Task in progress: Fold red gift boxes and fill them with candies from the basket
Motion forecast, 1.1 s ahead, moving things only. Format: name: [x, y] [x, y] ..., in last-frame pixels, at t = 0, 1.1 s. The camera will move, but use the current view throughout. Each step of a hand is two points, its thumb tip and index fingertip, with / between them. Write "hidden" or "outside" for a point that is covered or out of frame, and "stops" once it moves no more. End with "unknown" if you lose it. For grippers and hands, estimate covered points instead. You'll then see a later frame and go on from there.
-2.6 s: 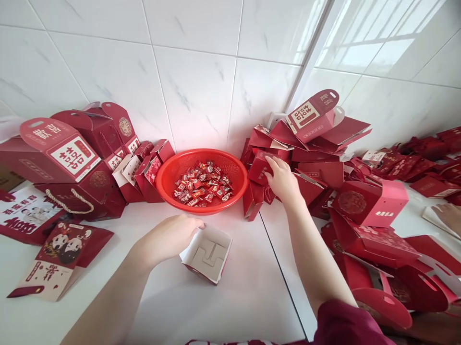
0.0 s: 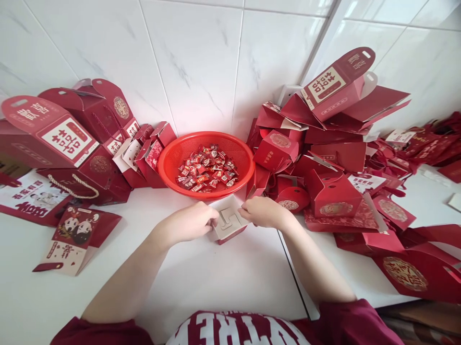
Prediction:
small open red box with white interior: [228, 218] [217, 240]
left hand: [205, 227]/[213, 233] [200, 237]/[208, 245]
right hand: [243, 211]/[252, 221] [224, 260]/[206, 215]

